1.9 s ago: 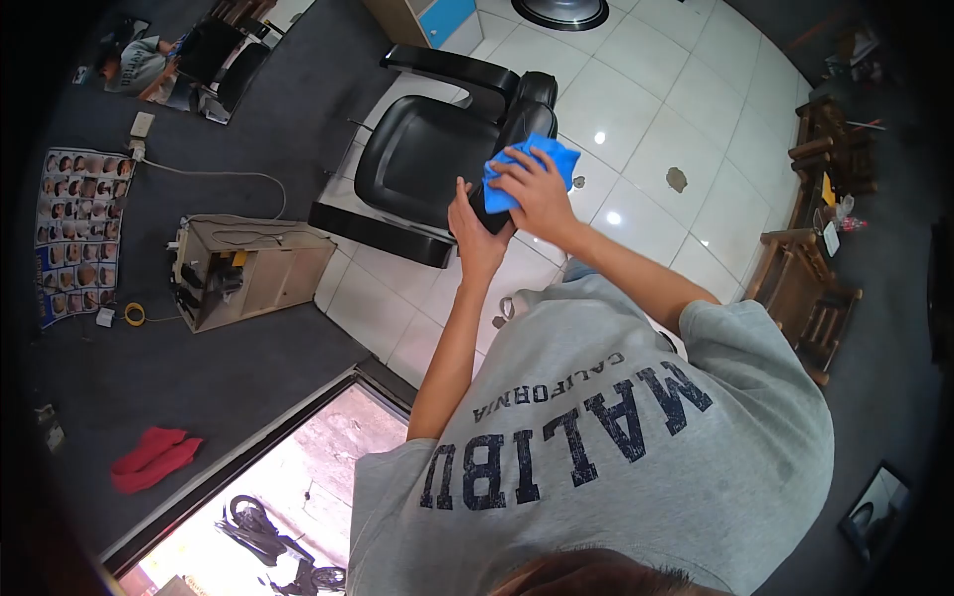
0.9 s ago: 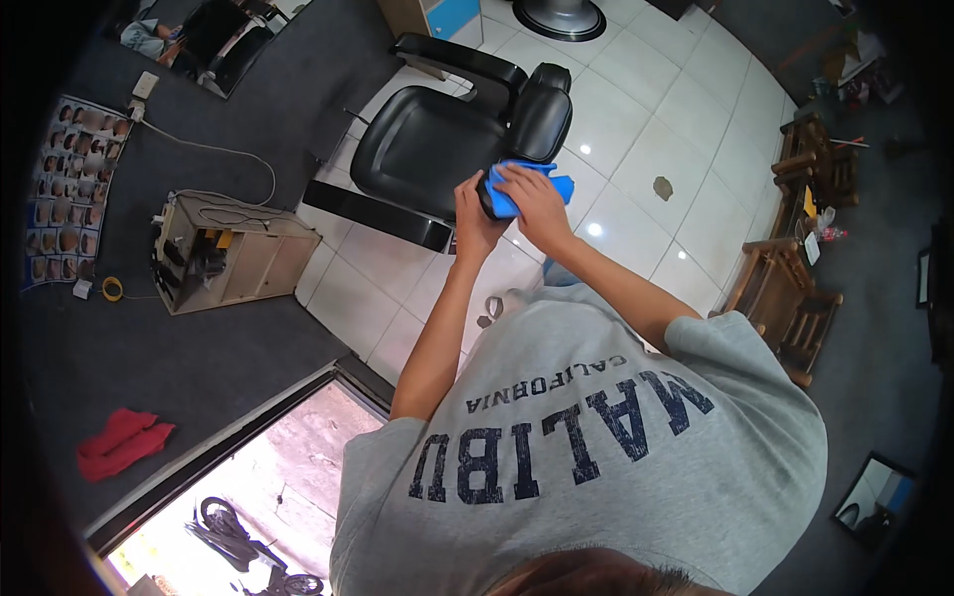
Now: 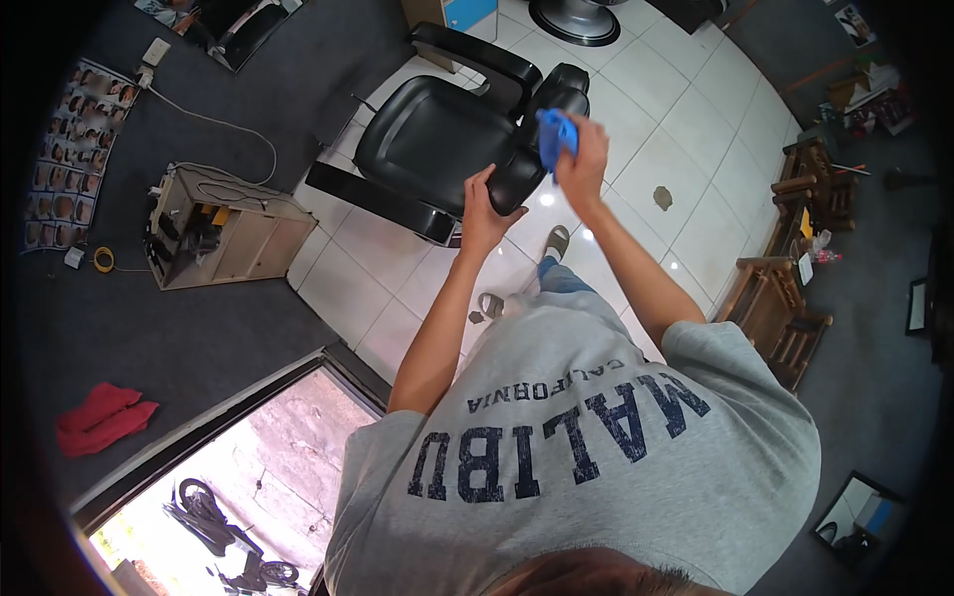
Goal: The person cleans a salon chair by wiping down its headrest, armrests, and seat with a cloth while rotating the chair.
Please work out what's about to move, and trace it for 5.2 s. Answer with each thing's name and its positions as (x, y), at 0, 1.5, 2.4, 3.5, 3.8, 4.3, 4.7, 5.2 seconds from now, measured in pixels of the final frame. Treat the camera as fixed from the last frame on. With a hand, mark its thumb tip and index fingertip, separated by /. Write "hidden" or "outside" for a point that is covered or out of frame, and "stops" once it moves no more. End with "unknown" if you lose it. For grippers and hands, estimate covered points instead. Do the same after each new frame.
blue cleaning cloth: (556, 137) (587, 86) (554, 172) (585, 144) (575, 185) (581, 141) (577, 165) (578, 150)
right hand: (563, 149)/(553, 119) (588, 94)/(588, 85) (564, 151)/(568, 144) (590, 123)/(588, 120) (579, 159)/(578, 155) (567, 139)/(570, 124) (575, 141)/(564, 141) (558, 149)/(556, 126)

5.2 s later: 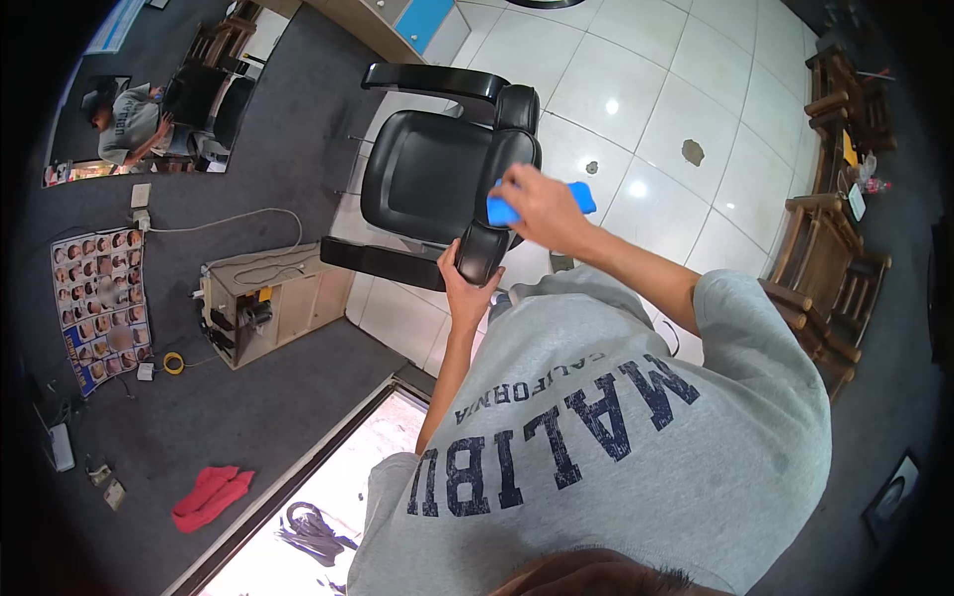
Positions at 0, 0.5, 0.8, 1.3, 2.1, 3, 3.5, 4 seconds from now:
blue cleaning cloth: (534, 204) (530, 146) (522, 246) (499, 244) (471, 231) (508, 214) (473, 231) (484, 228)
left hand: (501, 271)/(453, 240) (502, 271)/(455, 239) (500, 272)/(455, 241) (495, 269)/(453, 241) (440, 297)/(425, 274) (419, 280)/(403, 256) stops
right hand: (513, 209)/(500, 189) (494, 160)/(490, 145) (486, 273)/(473, 263) (470, 280)/(450, 259) (453, 276)/(454, 266) (464, 251)/(472, 237) (467, 283)/(471, 280) (462, 271)/(467, 265)

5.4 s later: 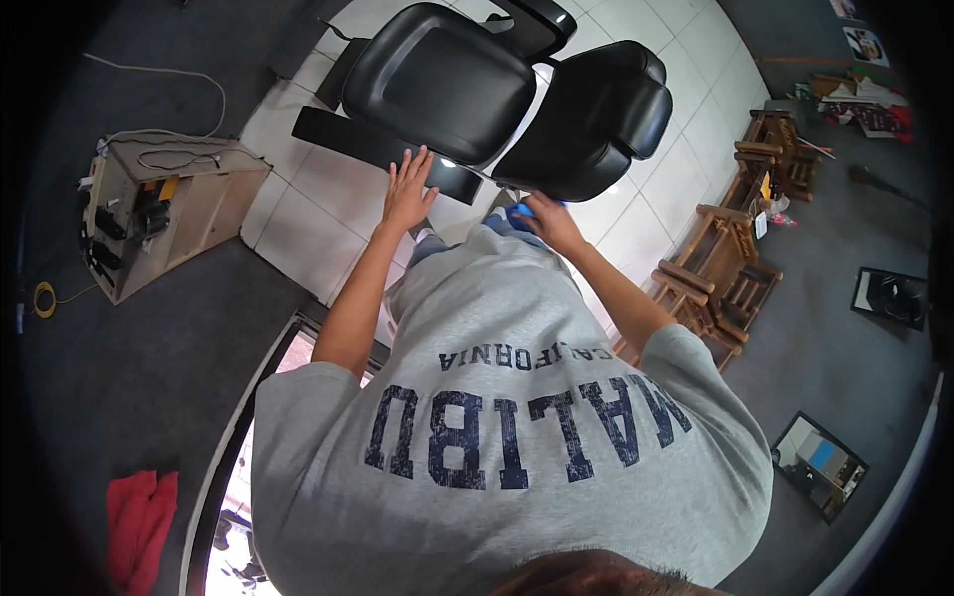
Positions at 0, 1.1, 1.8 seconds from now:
blue cleaning cloth: (520, 215) (480, 218) (555, 241)
right hand: (518, 221)/(521, 206) (491, 192)/(490, 195) (571, 205)/(567, 205)

